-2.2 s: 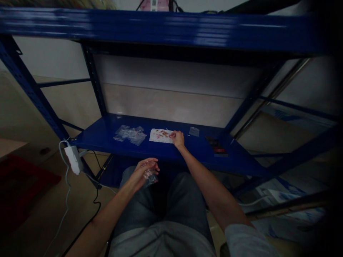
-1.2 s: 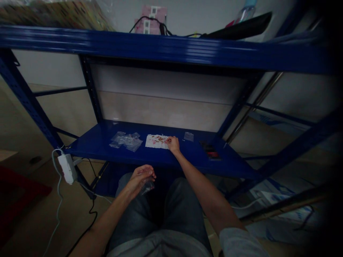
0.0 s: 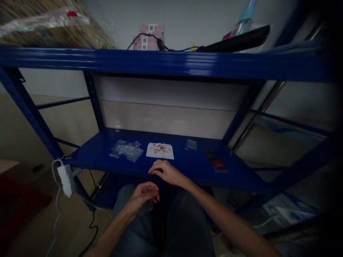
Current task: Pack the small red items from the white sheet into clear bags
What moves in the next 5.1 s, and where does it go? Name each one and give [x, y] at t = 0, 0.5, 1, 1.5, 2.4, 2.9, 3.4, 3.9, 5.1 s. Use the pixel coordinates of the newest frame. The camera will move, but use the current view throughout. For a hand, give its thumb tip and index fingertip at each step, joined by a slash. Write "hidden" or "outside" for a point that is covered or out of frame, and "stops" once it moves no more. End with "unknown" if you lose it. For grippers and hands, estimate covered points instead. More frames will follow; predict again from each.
small clear zip bag: [147, 203] [146, 198] [159, 214] [160, 206] [163, 210] [165, 217] [164, 220] [164, 222] [191, 166]
left hand: [159, 193]/[159, 193] [150, 181]/[153, 178] [164, 221]/[166, 203] [160, 201]/[164, 203] [159, 199]/[161, 202] [165, 206]/[166, 211] [166, 207]/[167, 212] [166, 206]/[166, 206] [154, 199]/[146, 204]
right hand: [154, 172]/[149, 175] [159, 166]/[157, 166] [167, 203]/[167, 206] [171, 201]/[170, 203] [171, 203]/[172, 208] [168, 205]/[168, 214] [167, 207]/[168, 214] [168, 206]/[170, 211] [156, 152]/[155, 150]

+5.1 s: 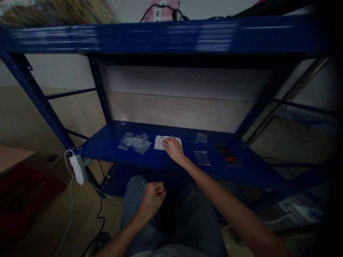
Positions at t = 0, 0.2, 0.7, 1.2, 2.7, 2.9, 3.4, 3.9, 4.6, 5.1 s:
small clear zip bag: hidden hidden [145, 143] [143, 143] [166, 202] [167, 206] [163, 198] [160, 191] [157, 186] [156, 187]
left hand: [165, 189]/[157, 194] [162, 189]/[155, 193] [157, 179]/[148, 185] [156, 176]/[148, 180] [169, 204]/[173, 201] [166, 205]/[171, 203] [169, 214]/[175, 212] [167, 190]/[167, 191] [169, 186]/[166, 186] [168, 188]/[164, 187]
right hand: [165, 144]/[164, 141] [149, 142]/[150, 138] [152, 142]/[153, 142] [149, 144]/[151, 144] [179, 210]/[166, 204] [177, 214]/[165, 207] [171, 225]/[165, 222] [182, 162]/[177, 159] [176, 145]/[175, 145] [177, 145]/[174, 145]

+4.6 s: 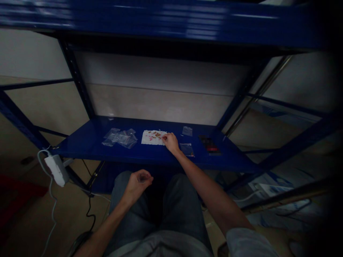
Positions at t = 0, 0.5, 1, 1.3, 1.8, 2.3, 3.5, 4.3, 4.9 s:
small clear zip bag: [143, 179] [142, 180] [143, 178] [142, 181] [144, 180] [143, 180] [148, 184] [150, 198] [149, 191]
left hand: [154, 178]/[152, 179] [154, 180]/[150, 179] [154, 178]/[150, 178] [154, 179]/[151, 178] [153, 174]/[153, 176] [154, 173]/[152, 176] [155, 173]/[154, 179] [162, 196]/[160, 196] [161, 189]/[160, 190]
right hand: [163, 138]/[162, 138] [163, 138]/[162, 138] [165, 136]/[164, 137] [155, 150]/[154, 149] [161, 138]/[160, 138] [163, 134]/[163, 135] [175, 136]/[176, 136] [152, 185]/[150, 185] [170, 135]/[168, 135]

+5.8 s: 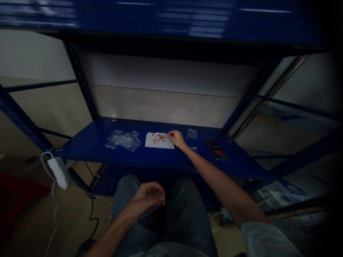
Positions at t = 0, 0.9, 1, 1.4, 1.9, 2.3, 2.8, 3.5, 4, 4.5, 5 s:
small clear zip bag: [153, 197] [148, 194] [148, 192] [148, 191] [151, 203] [160, 215] [162, 213] [165, 209] [167, 205] [167, 216] [169, 215]
left hand: [166, 195]/[165, 196] [160, 182]/[157, 185] [161, 183]/[157, 186] [156, 180]/[158, 180] [157, 193]/[155, 189] [173, 215]/[173, 212] [173, 218]/[172, 210] [167, 193]/[168, 196] [164, 190]/[165, 194] [168, 195]/[168, 199] [169, 196]/[168, 200]
right hand: [167, 136]/[166, 136] [158, 138]/[157, 138] [158, 139]/[159, 138] [158, 140]/[159, 140] [171, 177]/[171, 176] [174, 197]/[173, 197] [168, 208]/[164, 210] [173, 196]/[173, 187] [176, 192]/[176, 200] [171, 199]/[171, 207] [171, 197]/[172, 205]

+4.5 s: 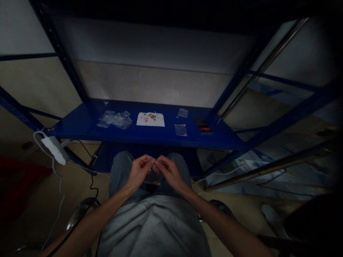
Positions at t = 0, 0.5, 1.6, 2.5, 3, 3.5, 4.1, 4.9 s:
small clear zip bag: [153, 174] [155, 173] [178, 132] [182, 128] stops
small clear zip bag: hidden hidden hidden [121, 119] [127, 121] [155, 158] [151, 160] [149, 166]
left hand: [155, 159]/[155, 163] [155, 160]/[155, 163] [149, 153]/[148, 159] [152, 177]/[153, 178] [146, 171]/[148, 173] [153, 166]/[158, 148] [150, 162]/[156, 155] [148, 166]/[154, 164]
right hand: [157, 161]/[157, 168] [157, 160]/[158, 166] [180, 123]/[179, 128] [126, 117]/[123, 119] [134, 122]/[133, 125] [156, 159]/[155, 162] [158, 165]/[150, 164] [153, 170]/[148, 166]

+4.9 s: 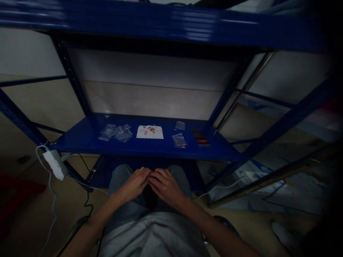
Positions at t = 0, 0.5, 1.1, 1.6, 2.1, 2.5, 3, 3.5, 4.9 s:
small clear zip bag: [148, 179] hidden hidden [142, 168] [136, 162] [138, 164] [138, 168] [138, 166] [143, 171]
left hand: [148, 180]/[153, 177] [148, 185]/[154, 183] [147, 175]/[149, 175] [149, 167]/[148, 167] [145, 160]/[143, 160] [148, 164]/[145, 162] [148, 160]/[147, 162] [147, 159]/[145, 161] [154, 173]/[150, 171]
right hand: [153, 184]/[147, 179] [153, 191]/[145, 188] [156, 178]/[148, 176] [163, 130]/[162, 129] [161, 129]/[160, 130] [140, 154]/[141, 154] [155, 131]/[154, 133] [152, 131]/[152, 132] [146, 162]/[146, 163]

